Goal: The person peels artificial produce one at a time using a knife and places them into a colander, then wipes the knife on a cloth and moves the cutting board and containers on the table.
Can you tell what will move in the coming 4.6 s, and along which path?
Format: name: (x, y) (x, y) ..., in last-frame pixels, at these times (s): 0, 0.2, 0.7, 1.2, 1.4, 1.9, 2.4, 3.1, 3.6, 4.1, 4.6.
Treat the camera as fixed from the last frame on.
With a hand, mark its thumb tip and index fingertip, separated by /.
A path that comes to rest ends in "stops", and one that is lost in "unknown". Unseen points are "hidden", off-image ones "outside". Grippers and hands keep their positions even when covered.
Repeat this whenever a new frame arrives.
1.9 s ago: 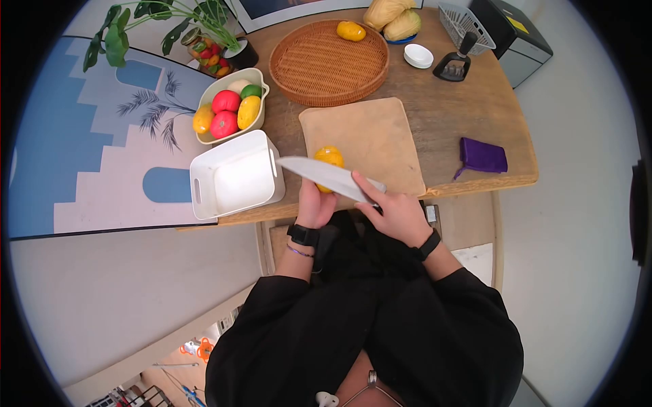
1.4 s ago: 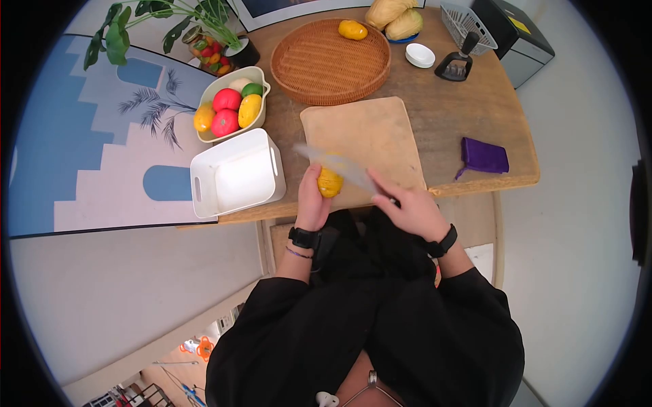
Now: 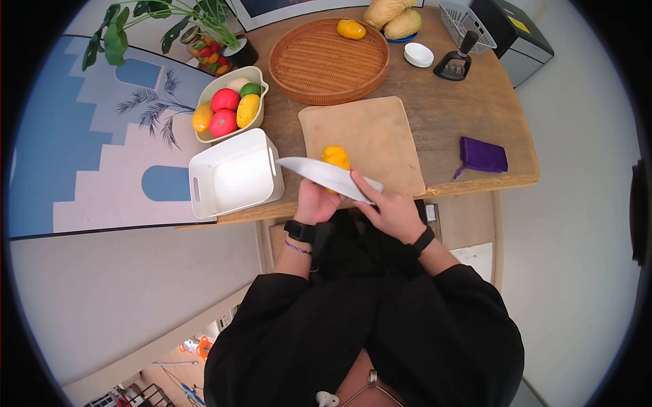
kitchen knife with black handle: (330, 178) (329, 183) (332, 172) (335, 157) (348, 156) (343, 169) (346, 166) (394, 157) (448, 130) stops
yellow artificial potato: (335, 165) (331, 169) (329, 170) (326, 176) (329, 176) (322, 168) (311, 138) (214, 81) (213, 87) stops
yellow artificial potato: (351, 28) (351, 28) (351, 28) (351, 28) (351, 28) (351, 28) (351, 28) (351, 28) (351, 28) (354, 28) (347, 47)
left hand: (314, 161)/(337, 159) (309, 162)/(335, 162) (307, 163)/(334, 157) (304, 162)/(334, 158) (305, 161)/(336, 158) (301, 158)/(321, 149) (291, 132)/(303, 125) (215, 83)/(204, 71) (315, 71)/(310, 62) (373, 35)/(358, 20) (359, 52)/(346, 34)
right hand: (361, 202)/(358, 170) (358, 204)/(354, 173) (359, 206)/(359, 171) (369, 191)/(370, 157) (370, 188)/(373, 157) (367, 207)/(369, 174) (370, 205)/(371, 174) (407, 200)/(411, 172) (448, 167)/(462, 145) stops

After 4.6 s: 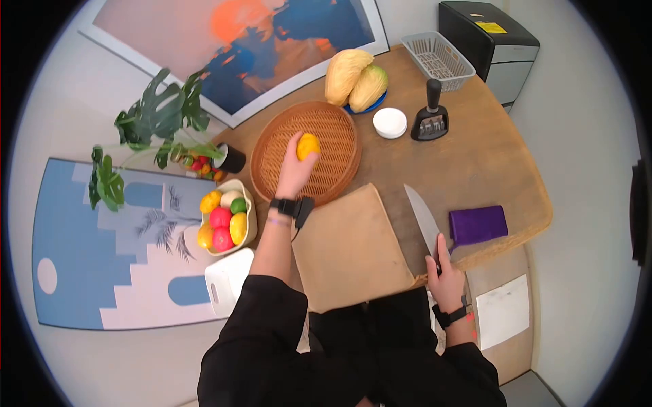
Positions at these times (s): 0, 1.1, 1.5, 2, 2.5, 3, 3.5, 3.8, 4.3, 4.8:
kitchen knife with black handle: (425, 222) (326, 283) (307, 301) (342, 277) (328, 275) (314, 292) (314, 287) (306, 291) (392, 269) (475, 216)
yellow artificial potato: (308, 148) (325, 277) (316, 282) (314, 282) (315, 290) (307, 283) (303, 283) (301, 280) (318, 271) (316, 271)
left hand: (316, 155)/(302, 135) (330, 292)/(305, 269) (324, 297)/(296, 274) (326, 296)/(297, 274) (322, 317)/(310, 281) (303, 299)/(298, 272) (277, 290)/(294, 275) (273, 283)/(295, 274) (310, 280)/(303, 266) (407, 287)/(413, 267)
right hand: (428, 260)/(442, 234) (353, 314)/(349, 288) (338, 329)/(329, 306) (360, 307)/(357, 282) (351, 312)/(347, 285) (339, 321)/(335, 297) (339, 315)/(335, 290) (338, 318)/(330, 296) (406, 313)/(410, 284) (480, 260)/(488, 234)

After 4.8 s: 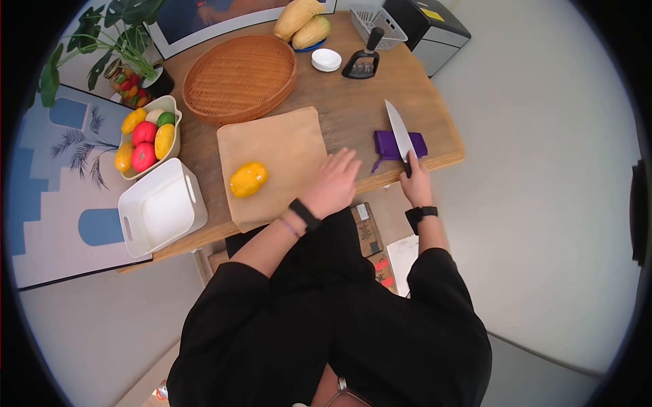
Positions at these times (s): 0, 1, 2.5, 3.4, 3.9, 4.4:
kitchen knife with black handle: (399, 134) (441, 236) (521, 209) (401, 156) (272, 186) (287, 165)
yellow artificial potato: (249, 179) (249, 179) (249, 179) (251, 177) (259, 197) (248, 184)
left hand: (349, 181)/(355, 159) (391, 147)/(392, 146) (381, 158)/(385, 148) (251, 194)/(234, 168) (264, 220)/(239, 187) (241, 187)/(246, 172)
right hand: (405, 172)/(412, 150) (434, 235)/(439, 219) (480, 221)/(491, 212) (375, 180)/(381, 172) (305, 223)/(290, 191) (300, 220)/(301, 177)

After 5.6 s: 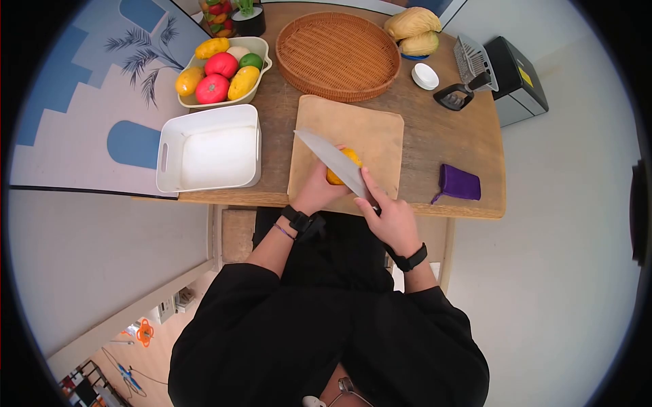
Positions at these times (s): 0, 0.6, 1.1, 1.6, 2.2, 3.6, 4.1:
kitchen knife with black handle: (336, 165) (354, 166) (358, 167) (357, 159) (367, 151) (357, 161) (350, 164)
yellow artificial potato: (344, 166) (345, 170) (346, 168) (347, 169) (338, 160) (334, 157) (337, 175)
left hand: (355, 186)/(344, 148) (354, 184)/(342, 152) (353, 182)/(342, 152) (355, 185)/(342, 151) (353, 182)/(339, 148) (337, 159)/(338, 145) (338, 168)/(344, 154)
right hand: (358, 201)/(365, 168) (377, 194)/(382, 166) (379, 199)/(383, 170) (373, 194)/(379, 165) (375, 191)/(383, 163) (372, 203)/(377, 177) (373, 203)/(377, 174)

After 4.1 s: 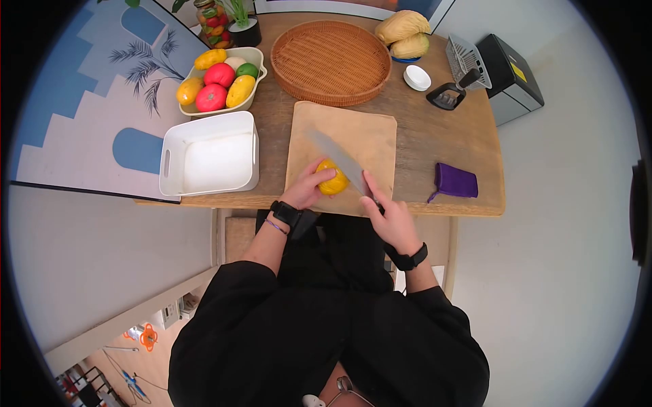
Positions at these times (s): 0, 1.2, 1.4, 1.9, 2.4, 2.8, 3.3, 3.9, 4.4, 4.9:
kitchen knife with black handle: (341, 163) (350, 150) (336, 154) (346, 146) (333, 159) (310, 178) (302, 170) (338, 130) (307, 173) (341, 134)
yellow artificial potato: (332, 176) (325, 164) (322, 164) (320, 161) (319, 160) (321, 154) (323, 154) (321, 158) (319, 152) (321, 160)
left hand: (330, 168)/(337, 155) (305, 147)/(328, 154) (305, 148)/(329, 154) (304, 145)/(327, 149) (300, 140)/(329, 146) (300, 140)/(330, 149) (304, 139)/(333, 150) (307, 142)/(332, 147) (301, 141)/(329, 146) (309, 145)/(332, 148)
right hand: (365, 200)/(368, 172) (361, 192)/(368, 165) (356, 192)/(363, 164) (357, 188)/(363, 161) (352, 198)/(357, 169) (337, 205)/(334, 176) (328, 197)/(325, 167) (348, 158)/(352, 133) (334, 201)/(330, 172) (353, 166)/(357, 142)

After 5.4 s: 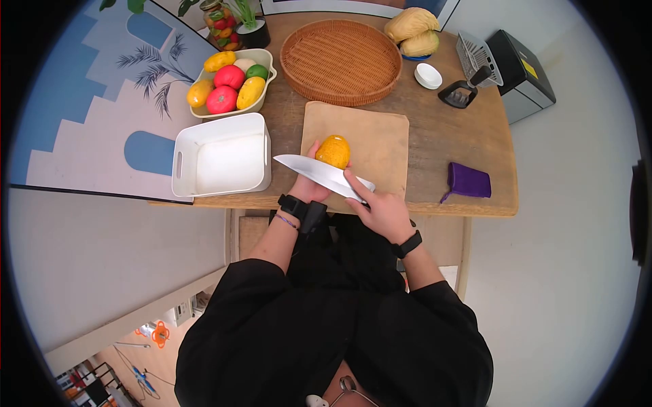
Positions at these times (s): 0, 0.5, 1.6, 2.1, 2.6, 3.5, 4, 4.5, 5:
kitchen knife with black handle: (324, 175) (370, 124) (356, 146) (322, 176) (357, 134) (357, 136) (325, 178) (358, 139) (324, 174)
right hand: (352, 201)/(349, 172) (381, 166)/(389, 143) (374, 180)/(378, 153) (352, 202)/(347, 173) (376, 174)/(380, 148) (376, 170)/(379, 148) (354, 205)/(350, 176) (377, 171)/(381, 149) (353, 201)/(349, 172)

